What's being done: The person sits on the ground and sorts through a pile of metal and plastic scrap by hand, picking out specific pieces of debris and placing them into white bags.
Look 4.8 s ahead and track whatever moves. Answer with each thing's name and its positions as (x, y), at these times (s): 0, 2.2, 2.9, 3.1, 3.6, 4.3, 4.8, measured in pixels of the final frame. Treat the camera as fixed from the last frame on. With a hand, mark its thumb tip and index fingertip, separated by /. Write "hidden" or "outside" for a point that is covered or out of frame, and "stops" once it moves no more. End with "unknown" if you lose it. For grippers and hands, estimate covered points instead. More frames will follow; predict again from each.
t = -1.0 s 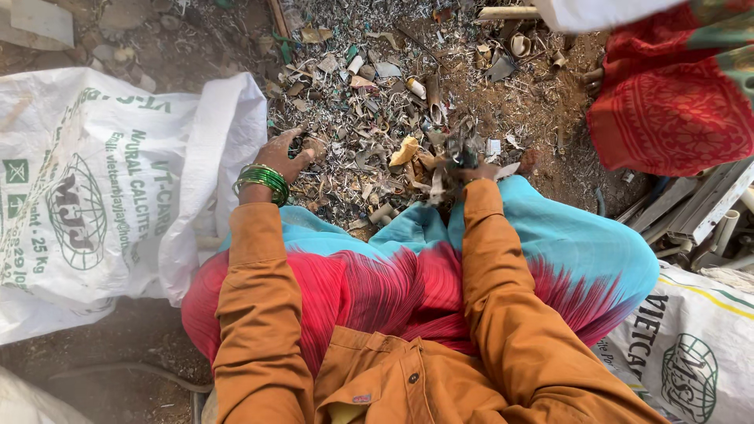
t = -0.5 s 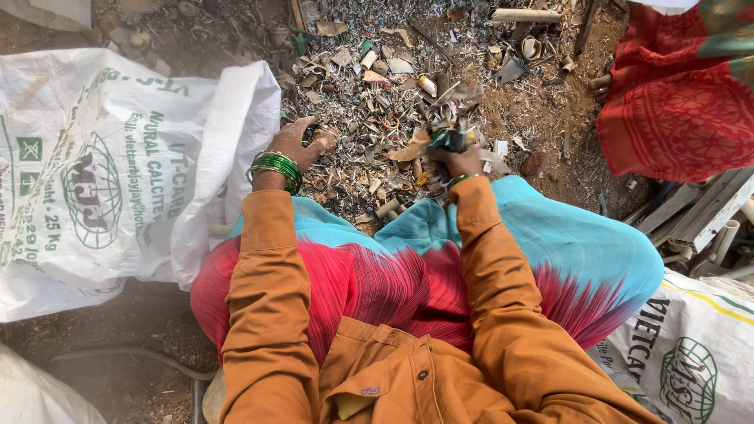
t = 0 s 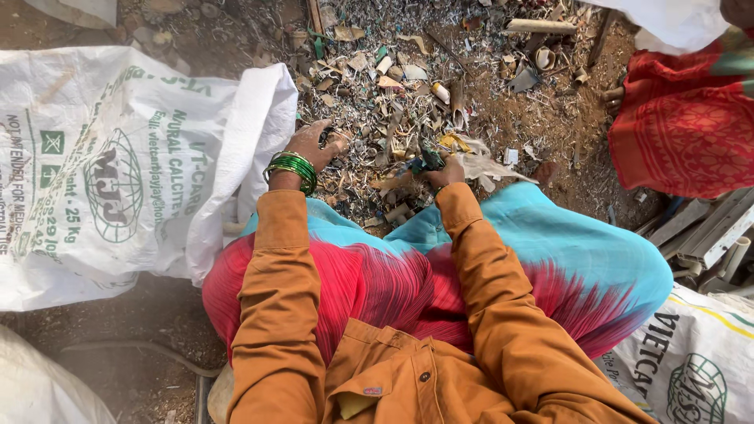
white sack with green print: (144, 177) (144, 177) (144, 177) (144, 177) (144, 177) (118, 179) (118, 174)
small grey pipe fitting: hidden hidden hidden (384, 161) (355, 143) hidden hidden
left hand: (341, 144)/(325, 120) (344, 156)/(345, 144) (381, 170)/(373, 145) (387, 167)/(384, 152) (359, 132)/(356, 135) (255, 110)/(216, 109) (360, 146)/(331, 122)
right hand: (419, 178)/(431, 159) (683, 244)/(722, 214) (413, 157)/(416, 151) (406, 156)/(403, 152) (456, 161)/(462, 145) (372, 166)/(366, 154) (415, 152)/(427, 134)

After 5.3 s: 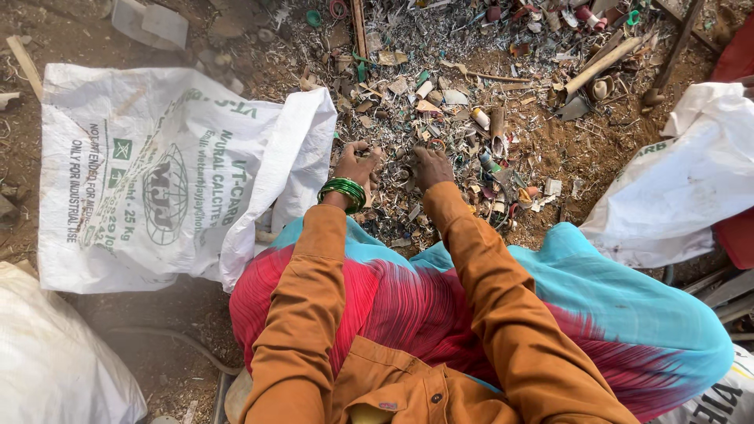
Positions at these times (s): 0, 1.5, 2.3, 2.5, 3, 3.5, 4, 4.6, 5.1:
left hand: (379, 150)/(367, 145) (360, 159)/(351, 139) (332, 126)/(326, 107) (327, 118)/(322, 101) (329, 118)/(326, 101) (349, 143)/(343, 122) (356, 151)/(355, 150) (371, 136)/(370, 145) (384, 150)/(379, 131)
right hand: (417, 165)/(415, 151) (468, 145)/(471, 146) (410, 165)/(414, 163) (399, 162)/(405, 162) (406, 166)/(397, 161) (359, 194)/(350, 185) (401, 166)/(400, 155) (408, 157)/(416, 142) (406, 186)/(408, 169)

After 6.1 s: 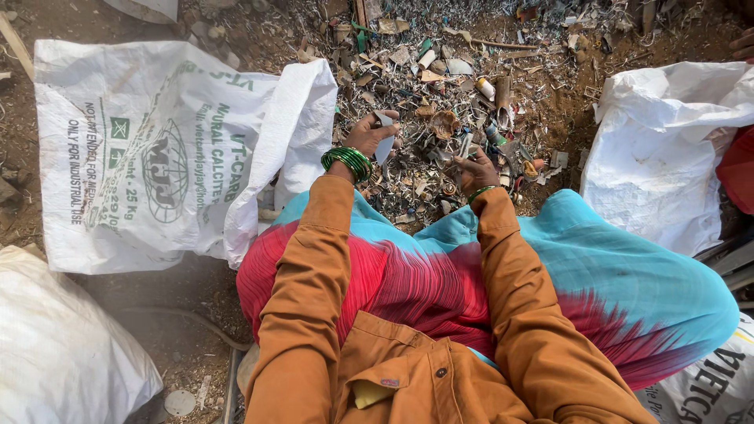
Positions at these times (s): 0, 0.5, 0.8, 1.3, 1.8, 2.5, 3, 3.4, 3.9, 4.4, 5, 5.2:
thin grey rod: hidden hidden hidden hidden hidden hidden hidden hidden hidden (491, 190) (462, 167) (414, 156)
left hand: (397, 125)/(397, 114) (401, 124)/(401, 115) (399, 125)/(399, 117) (393, 130)/(395, 123) (329, 115)/(299, 92) (408, 165)/(399, 149) (411, 162)/(406, 146) (416, 126)/(414, 128) (405, 117)/(405, 119) stops
right hand: (460, 156)/(463, 146) (416, 185)/(425, 180) (441, 161)/(445, 152) (465, 157)/(472, 157) (352, 177)/(357, 152) (431, 177)/(438, 163) (455, 174)/(467, 171) (457, 151)/(464, 148) (453, 168)/(468, 146) (432, 157)/(460, 136) (472, 177)/(489, 163) (450, 154)/(458, 134)

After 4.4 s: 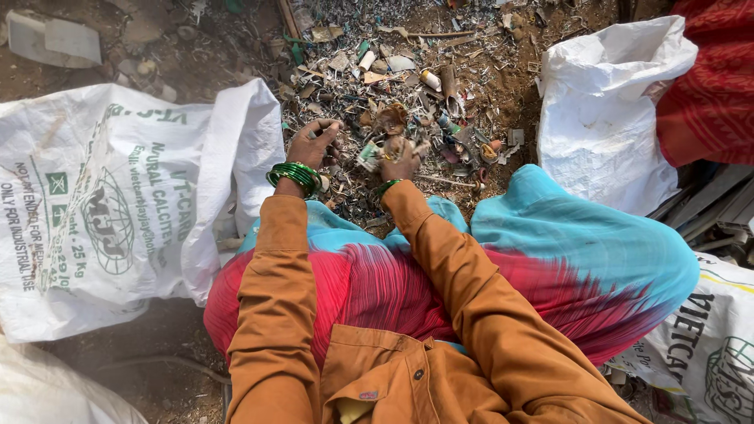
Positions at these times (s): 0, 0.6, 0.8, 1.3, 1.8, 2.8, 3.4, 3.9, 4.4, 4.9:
small white and yellow cylinder: (431, 80) (431, 80) (431, 80) (431, 80) (423, 80) (451, 68) hidden hidden hidden hidden
short brown pipe: (449, 82) (449, 82) (449, 82) (449, 82) (437, 65) (482, 57) hidden hidden hidden hidden
thin grey rod: (448, 181) (414, 164) (363, 163) hidden hidden hidden hidden hidden hidden hidden
left hand: (336, 126)/(341, 127) (341, 130)/(346, 130) (338, 128)/(343, 128) (339, 134)/(343, 136) (337, 134)/(341, 138) (340, 134)/(343, 136) (336, 138)/(339, 139) (283, 156)/(272, 153) (244, 128)/(231, 124) (305, 151)/(289, 133)
right hand: (383, 160)/(407, 134) (427, 172)/(441, 155) (399, 154)/(402, 133) (420, 118)/(425, 124) (429, 73)/(445, 51) (459, 59)/(470, 52) (450, 69)/(462, 61) (386, 95)/(393, 79) (275, 187)/(272, 149) (371, 122)/(383, 107)

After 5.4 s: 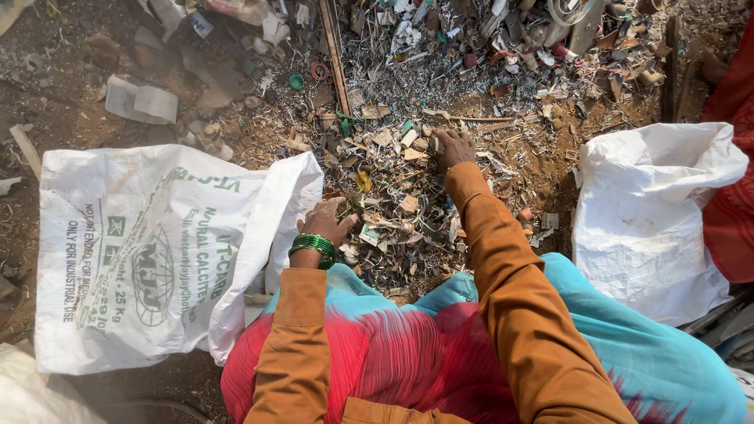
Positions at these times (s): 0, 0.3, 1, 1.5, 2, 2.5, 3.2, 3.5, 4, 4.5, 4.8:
white sack with green print: (172, 254) (172, 254) (172, 254) (172, 254) (172, 254) (167, 279) (210, 263) stops
left hand: (354, 219)/(341, 199) (360, 222)/(346, 201) (366, 206)/(367, 201) (361, 197)/(368, 204) (364, 195)/(363, 190) (292, 225)/(249, 222) (391, 256)/(384, 238) (403, 251)/(400, 233) (408, 248)/(409, 234) (381, 222)/(372, 211) (383, 216)/(376, 202)
right hand: (444, 146)/(433, 127) (445, 153)/(435, 135) (411, 160)/(401, 152) (413, 166)/(400, 148) (456, 191)/(458, 188) (315, 260)/(311, 229) (478, 258)/(507, 243) (417, 233)/(419, 211) (468, 221)/(497, 214) (456, 218)/(463, 207) (509, 236)/(516, 229)

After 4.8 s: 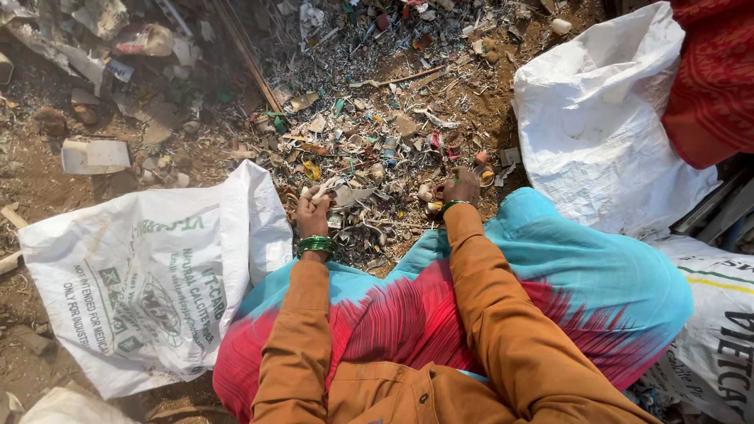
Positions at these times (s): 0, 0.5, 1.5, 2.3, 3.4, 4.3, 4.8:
white sack with green print: (155, 278) (155, 278) (155, 278) (155, 278) (155, 278) (155, 278) (174, 316)
left hand: (325, 197)/(317, 186) (342, 206)/(333, 191) (346, 183)/(346, 182) (362, 201)/(359, 197) (365, 202)/(361, 199) (364, 204)/(360, 201) (271, 238)/(263, 240)
right hand: (451, 178)/(455, 170) (372, 196)/(377, 193) (434, 201)/(436, 183) (450, 192)/(454, 185) (470, 167)/(473, 157) (474, 158)/(480, 143) (415, 186)/(423, 181)

